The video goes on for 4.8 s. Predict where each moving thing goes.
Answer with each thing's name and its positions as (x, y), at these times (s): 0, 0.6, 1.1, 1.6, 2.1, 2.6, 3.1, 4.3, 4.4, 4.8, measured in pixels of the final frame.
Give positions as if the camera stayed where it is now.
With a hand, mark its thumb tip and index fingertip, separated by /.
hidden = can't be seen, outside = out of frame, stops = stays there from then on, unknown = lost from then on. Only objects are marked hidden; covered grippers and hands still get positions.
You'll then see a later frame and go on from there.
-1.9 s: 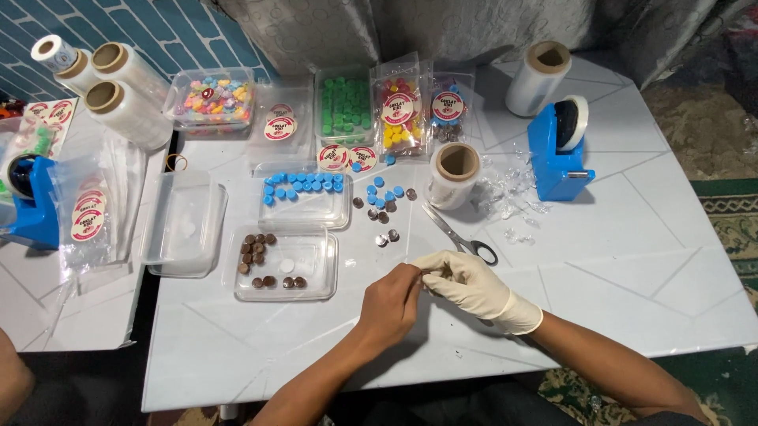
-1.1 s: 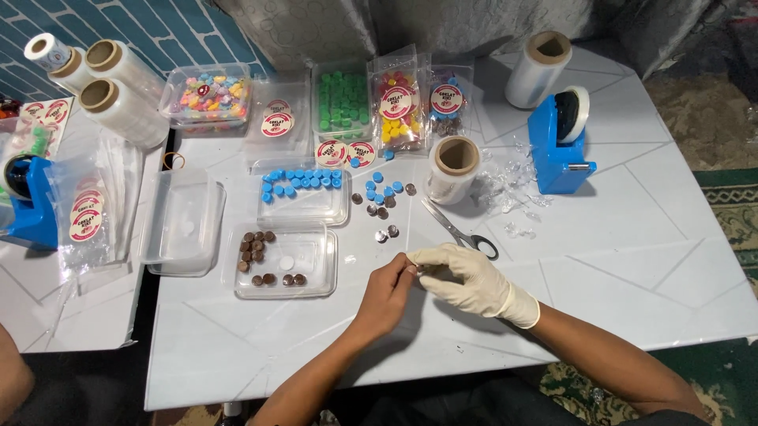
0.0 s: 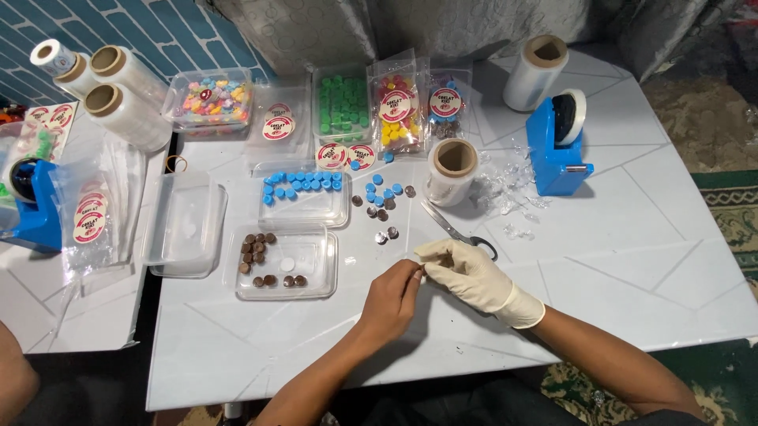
right hand: (426, 266)/(418, 254) (422, 270)/(415, 261) (420, 285)/(411, 276) (417, 274)/(407, 275) (419, 278)/(409, 263) (421, 283)/(410, 272) (415, 280)/(403, 268) (417, 283)/(408, 272) (417, 285)/(409, 265) (422, 276)/(413, 277)

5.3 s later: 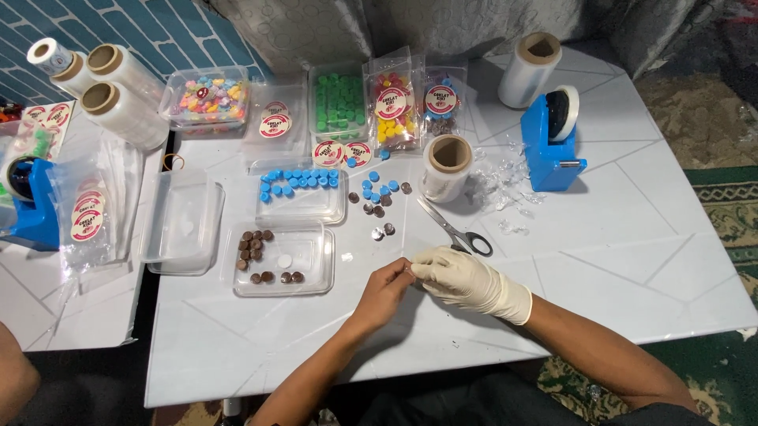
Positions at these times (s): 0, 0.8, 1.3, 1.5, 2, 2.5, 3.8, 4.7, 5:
right hand: (418, 274)/(408, 271) (416, 267)/(411, 263) (416, 263)/(409, 257) (415, 277)/(409, 265) (413, 273)/(408, 265) (415, 274)/(409, 262) (416, 271)/(408, 252) (410, 278)/(410, 275) (413, 266)/(415, 265)

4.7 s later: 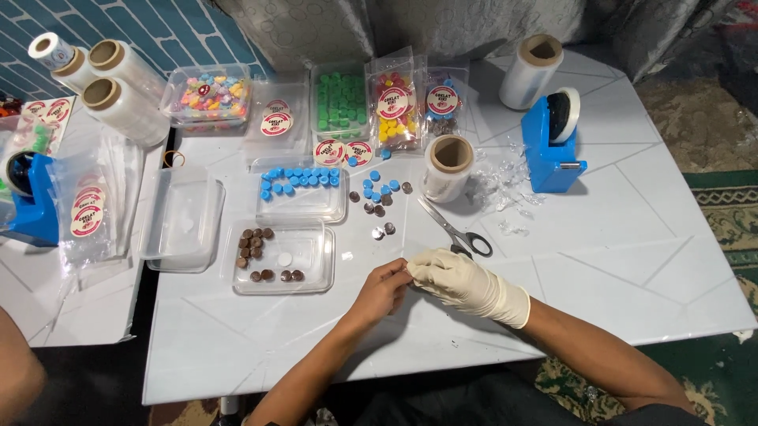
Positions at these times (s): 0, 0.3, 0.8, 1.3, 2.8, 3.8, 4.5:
brown chocolate candy in clear wrap: (415, 267) (415, 267) (416, 267) (415, 265) (406, 268) (389, 250) (351, 236)
left hand: (410, 274)/(412, 283) (411, 271)/(413, 283) (411, 272)/(415, 282) (408, 268)/(414, 279) (405, 268)/(408, 278) (381, 252)/(391, 263) (340, 244)/(355, 243)
right hand: (411, 278)/(412, 275) (415, 266)/(416, 265) (413, 267)/(411, 265) (416, 269)/(412, 261) (415, 275)/(404, 267) (437, 253)/(447, 239) (461, 252)/(465, 238)

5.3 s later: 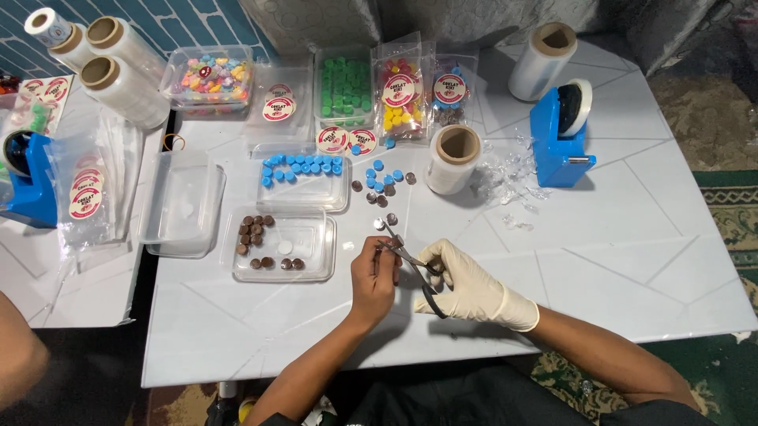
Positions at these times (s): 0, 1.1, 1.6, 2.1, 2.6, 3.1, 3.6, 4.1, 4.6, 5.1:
black-handled scissors: (418, 267) (413, 263) (412, 260) (415, 261) (423, 271) (420, 269) (425, 267) (450, 230) (444, 226) (444, 224)
brown chocolate candy in clear wrap: (397, 243) (389, 238) (382, 238) (377, 237) (385, 228) (392, 228) (394, 232) (403, 225) stops
scrap of clear plastic film: hidden hidden hidden hidden hidden hidden hidden (379, 232) (411, 248) (435, 253)
left hand: (386, 247)/(398, 253) (384, 246)/(387, 257) (387, 239)/(390, 265) (390, 244)/(390, 258) (382, 239)/(389, 251) (380, 238)/(383, 252) (378, 229)/(383, 245) (378, 242)/(387, 257) (408, 248)/(416, 255) (434, 264)/(426, 256)
right hand: (413, 308)/(419, 263) (415, 291)/(424, 261) (426, 281)/(425, 254) (429, 282)/(428, 257) (414, 284)/(421, 264) (414, 286)/(421, 268) (418, 280)/(424, 264) (457, 243)/(452, 226) (444, 233)/(440, 220) (442, 253)/(441, 251)

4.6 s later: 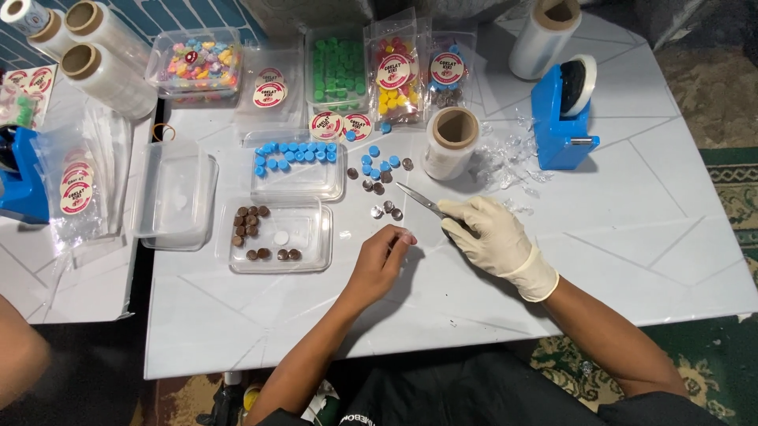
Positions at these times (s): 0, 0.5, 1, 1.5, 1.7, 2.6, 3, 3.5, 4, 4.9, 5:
black-handled scissors: (441, 213) (441, 211) (441, 215) (441, 215) (442, 215) (450, 171) stops
roll of clear plastic film: (450, 144) (450, 144) (450, 144) (450, 144) (450, 144) (493, 124) (485, 108) stops
clear bag with round red label: (269, 95) (269, 95) (269, 95) (269, 95) (269, 95) (269, 95) (269, 95) (269, 95) (271, 90) (379, 158) (425, 190)
scrap of clear plastic film: (407, 237) (432, 241) (496, 164) hidden hidden hidden hidden hidden hidden hidden hidden
left hand: (404, 237)/(413, 244) (431, 252)/(423, 244) (410, 222)/(403, 207) (438, 245)/(433, 235) (430, 245)/(425, 240) (436, 260)/(431, 261) (417, 245)/(414, 238) (253, 145)/(254, 126) (255, 121)/(262, 109) (345, 187)/(347, 196) (388, 217)/(392, 227)
right hand: (441, 220)/(436, 207) (439, 240)/(438, 239) (484, 184)/(496, 153) (433, 229)/(434, 195) (440, 225)/(438, 204) (471, 142)/(516, 76) (449, 172)/(473, 127) (441, 208)/(446, 193) (440, 213)/(446, 195) (499, 213)/(455, 150) (485, 187)/(458, 138)

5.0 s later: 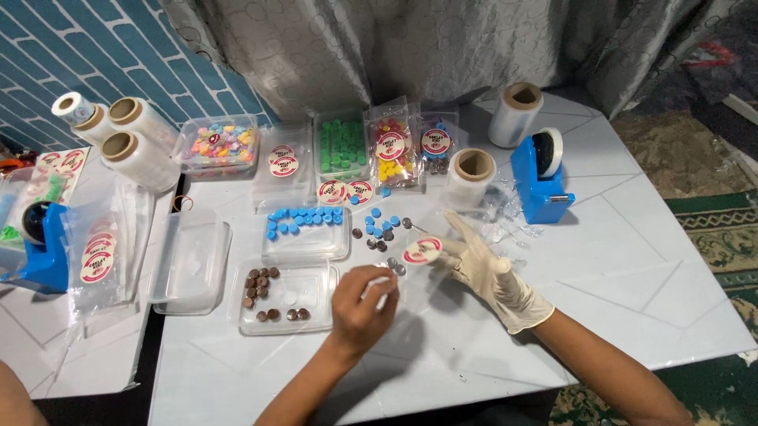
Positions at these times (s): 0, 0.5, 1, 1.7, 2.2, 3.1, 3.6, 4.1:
clear bag with round red label: (422, 252) (447, 292) (415, 323) (424, 287) (423, 258) (420, 259) (419, 257) (427, 249)
clear bag with round red label: (283, 166) (283, 166) (283, 166) (283, 166) (283, 166) (271, 166) (300, 204) (423, 265)
left hand: (390, 277)/(394, 287) (450, 360)/(437, 307) (395, 280)/(387, 260) (405, 290)/(409, 278) (323, 236)/(331, 226) (245, 188)/(246, 193) (289, 244)/(300, 251) (399, 300)/(417, 306)
right hand: (474, 248)/(448, 204) (469, 260)/(453, 221) (449, 257)/(418, 252) (442, 268)/(433, 260) (443, 262)/(436, 251) (441, 263)/(433, 254) (442, 264)/(434, 248) (453, 256)/(436, 247)

